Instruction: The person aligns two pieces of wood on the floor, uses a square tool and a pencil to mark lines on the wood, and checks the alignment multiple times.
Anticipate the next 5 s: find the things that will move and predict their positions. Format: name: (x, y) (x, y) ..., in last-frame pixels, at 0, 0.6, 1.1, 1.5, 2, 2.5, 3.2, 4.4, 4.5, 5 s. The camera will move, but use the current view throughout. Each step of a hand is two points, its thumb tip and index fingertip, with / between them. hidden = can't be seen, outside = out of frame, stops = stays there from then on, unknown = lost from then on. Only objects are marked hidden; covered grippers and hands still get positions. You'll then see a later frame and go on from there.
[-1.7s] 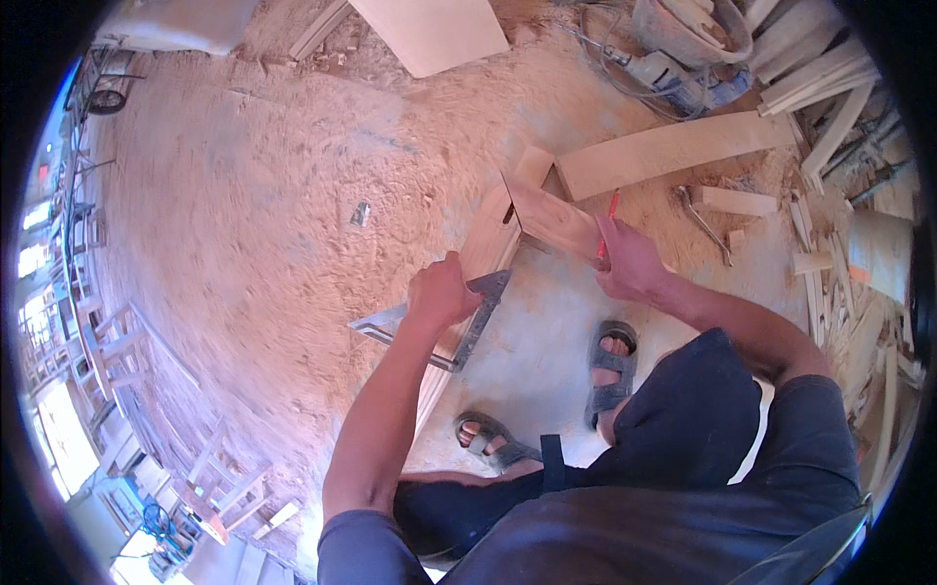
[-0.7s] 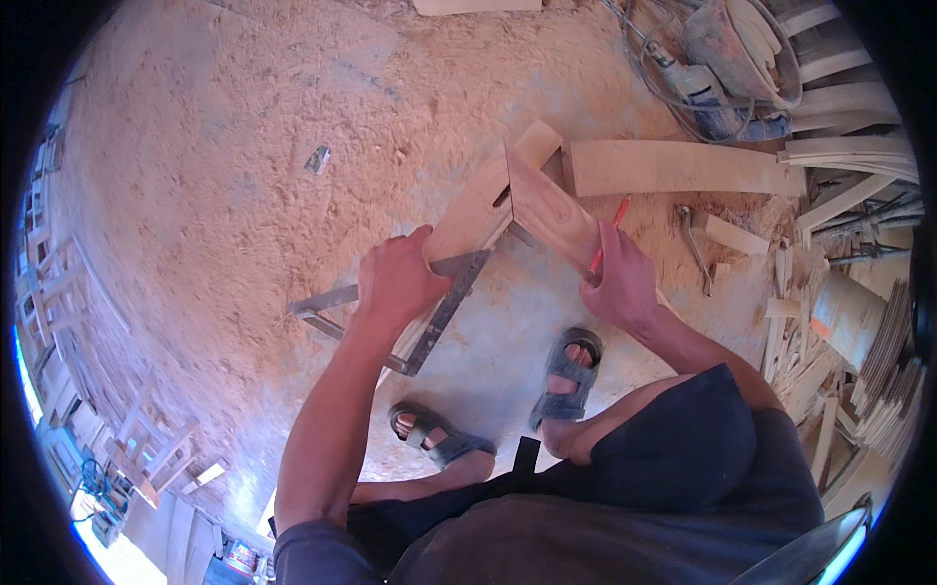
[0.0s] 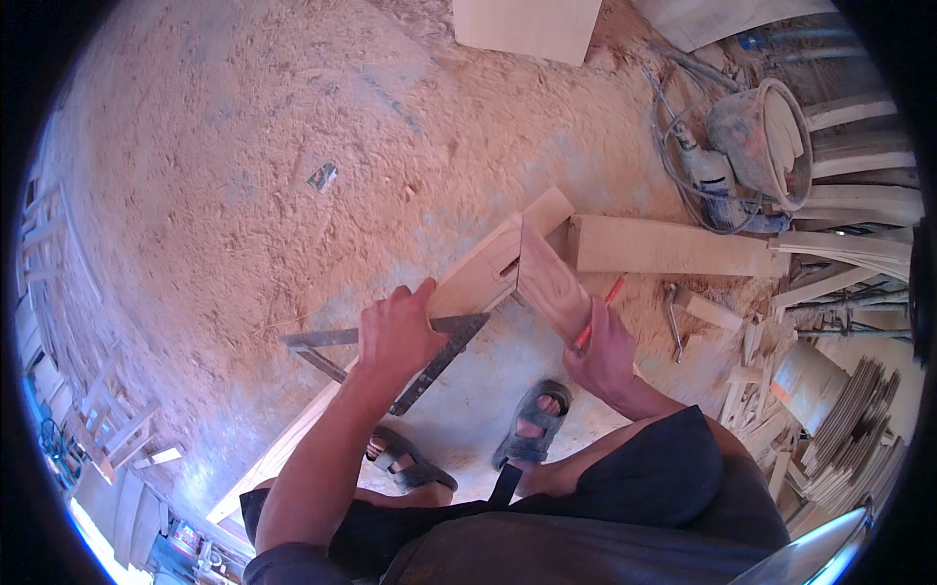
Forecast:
metal triangle square: (392, 345) (391, 350) (395, 328) (474, 243) (473, 233) (481, 230) (380, 248) outside outside outside
red pencil: (602, 310) (598, 314) (599, 308) (597, 303) (594, 303) (596, 299) (652, 406) outside outside outside
left hand: (443, 337)/(430, 286) (439, 340)/(429, 289) (441, 315)/(436, 284) (508, 231)/(521, 185) (510, 221)/(495, 168) (503, 213)/(496, 169) (365, 208)/(367, 192) outside outside outside
right hand: (575, 344)/(593, 298) (572, 348)/(590, 298) (573, 342)/(591, 295) (574, 337)/(590, 295) (572, 336)/(589, 296) (574, 334)/(589, 294) (618, 448)/(628, 407) outside outside outside

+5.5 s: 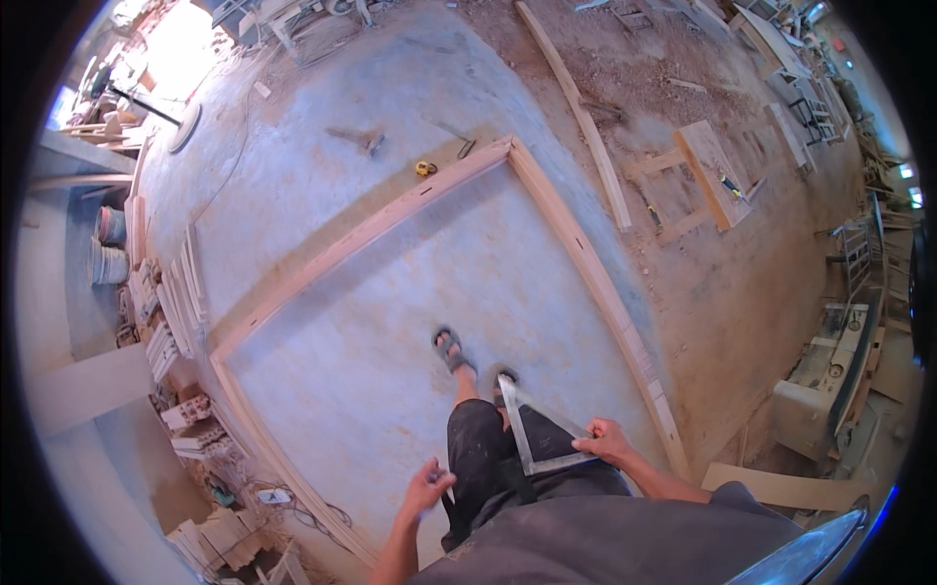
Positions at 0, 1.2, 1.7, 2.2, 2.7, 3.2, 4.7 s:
metal triangle square: (545, 434) (550, 145) (537, 154) (530, 147) (540, 143) (521, 129) (521, 129)
red pencil: (594, 433) (555, 162) (543, 165) (541, 164) (554, 158) (537, 144) (523, 139)
left hand: (449, 475)/(433, 459) (500, 156)/(486, 146) (511, 160)/(495, 151) stops
right hand: (573, 444)/(587, 441) (549, 163)/(550, 162) (536, 168)/(535, 163) (535, 171)/(533, 162) (543, 159)/(548, 157) (536, 138)/(539, 142) (519, 145)/(516, 141)

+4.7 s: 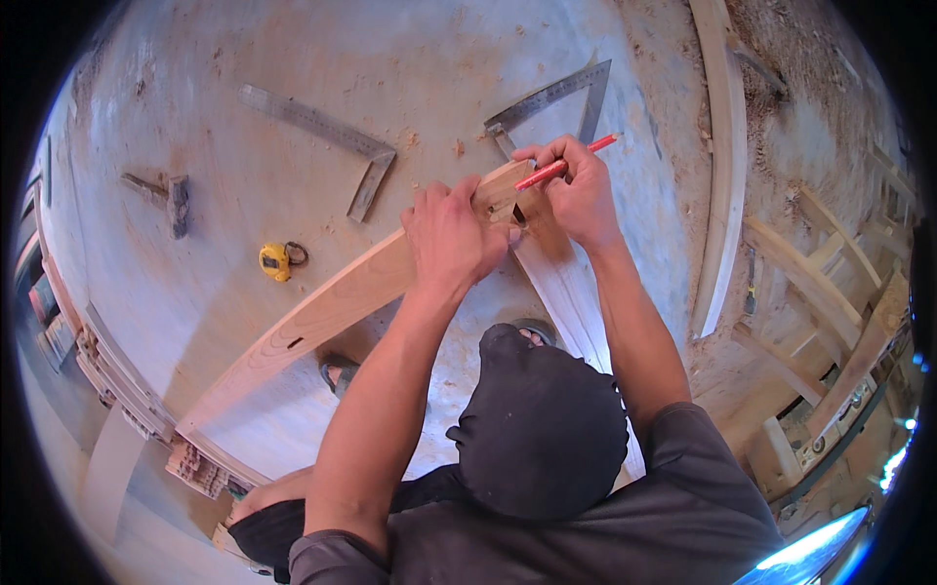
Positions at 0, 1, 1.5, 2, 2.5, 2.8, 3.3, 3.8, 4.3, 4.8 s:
metal triangle square: (564, 123) (564, 123) (564, 123) (564, 123) (564, 123) (555, 126) (578, 131) (718, 192) (512, 290) (424, 244)
red pencil: (567, 162) (567, 184) (584, 205) (573, 205) (608, 182) (605, 147) (657, 150) (735, 235) (579, 288) (582, 248)
left hand: (507, 235)/(474, 184) (510, 249)/(469, 186) (501, 247)/(473, 187) (489, 246)/(470, 189) (508, 243)/(474, 186) (511, 241)/(475, 187) (520, 237)/(475, 194) (505, 218)/(457, 158) (449, 245)/(464, 257) (374, 221)/(378, 235)
right hand: (550, 178)/(543, 169) (538, 188)/(543, 177) (530, 194)/(553, 198) (524, 190)/(545, 201) (555, 169)/(577, 178) (570, 157)/(592, 144) (604, 151)/(617, 146) (717, 220)/(723, 217) (537, 304)/(559, 307) (542, 264)/(563, 229)

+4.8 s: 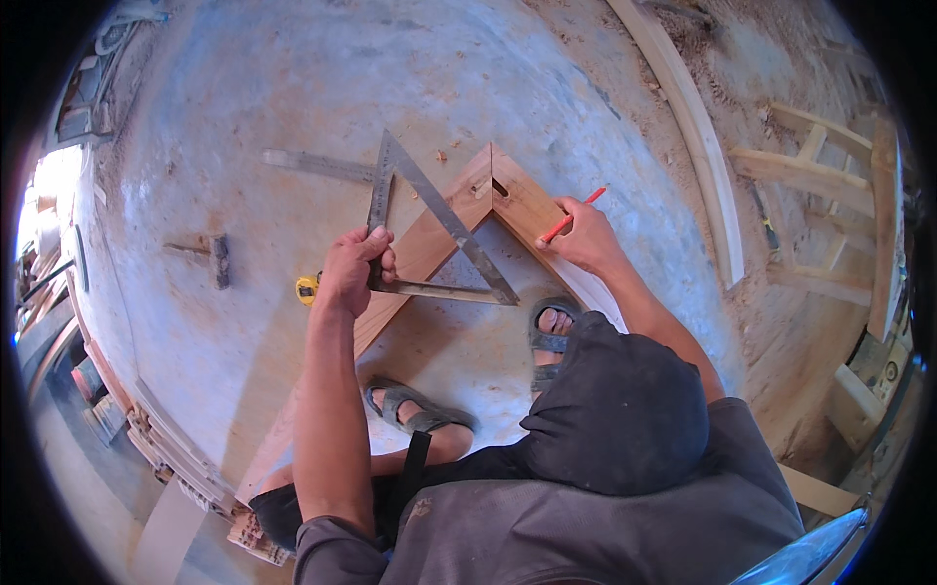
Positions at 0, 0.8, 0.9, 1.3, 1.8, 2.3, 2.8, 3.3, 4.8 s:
metal triangle square: (429, 237) (454, 218) (457, 212) (464, 211) (468, 204) (466, 205) stops
left hand: (384, 226)/(390, 239) (426, 213)/(424, 222) (432, 216)/(422, 217) (458, 228)/(420, 207) (501, 217)/(447, 170) (502, 219)/(444, 176) (502, 220)/(445, 184) (503, 220)/(445, 186) (499, 222)/(437, 197)
right hand: (542, 238)/(553, 206) (541, 244)/(553, 213) (541, 244)/(552, 214) (540, 245)/(550, 214) (542, 248)/(551, 218) (540, 252)/(551, 221) (544, 249)/(552, 222) (555, 243)/(550, 219) (561, 239)/(550, 218)

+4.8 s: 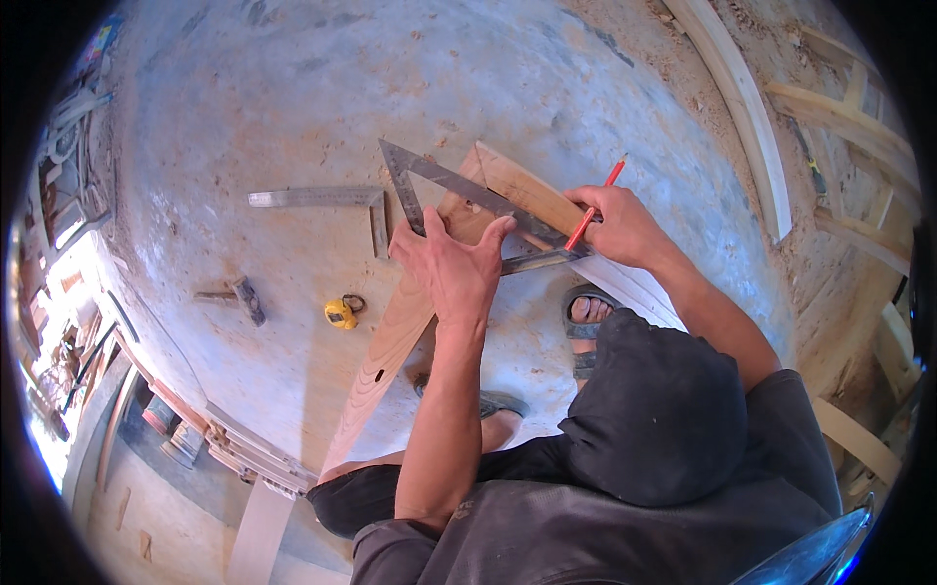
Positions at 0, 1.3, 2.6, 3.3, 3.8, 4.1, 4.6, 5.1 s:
red pencil: (596, 203) (594, 204) (605, 235) (612, 238) (607, 188) (538, 144) (512, 131) (568, 196)
right hand: (583, 226)/(567, 199) (564, 240)/(568, 204) (587, 261)/(562, 216) (596, 253)/(567, 228) (578, 189)/(563, 159) (527, 173)/(509, 147) (515, 175)/(494, 145) (539, 189)/(526, 172)

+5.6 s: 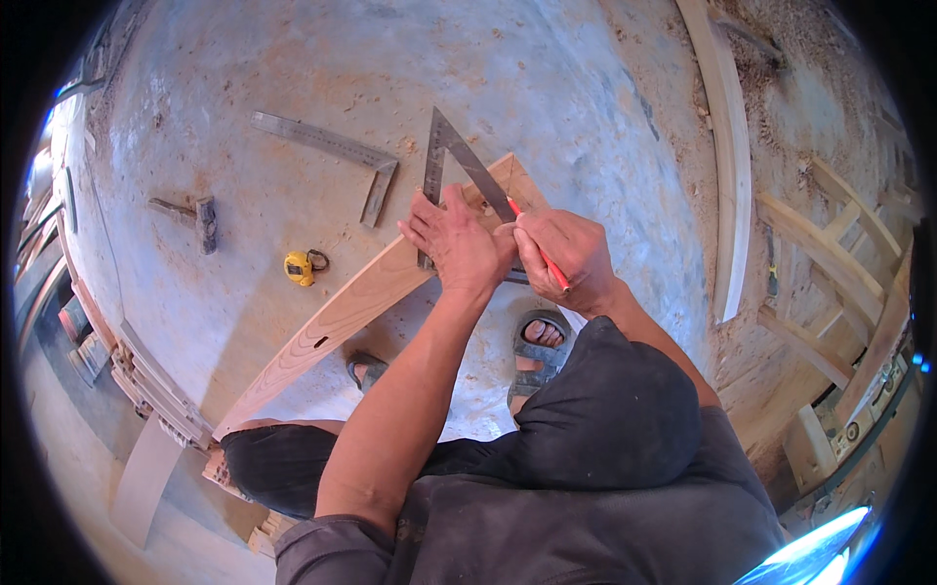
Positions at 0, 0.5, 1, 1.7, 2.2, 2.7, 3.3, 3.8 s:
red pencil: (539, 243) (566, 250) (553, 271) (552, 280) (538, 294) (544, 289) stops
left hand: (505, 226)/(455, 194) (511, 228)/(456, 194) (511, 226)/(447, 185) (505, 231)/(436, 188) stops
right hand: (521, 227)/(518, 219) (542, 233)/(541, 221) (539, 277)/(538, 263) (535, 291)/(538, 276) (525, 297)/(527, 288) (527, 301)/(531, 289) (533, 290)/(534, 289) (536, 290)/(536, 291)

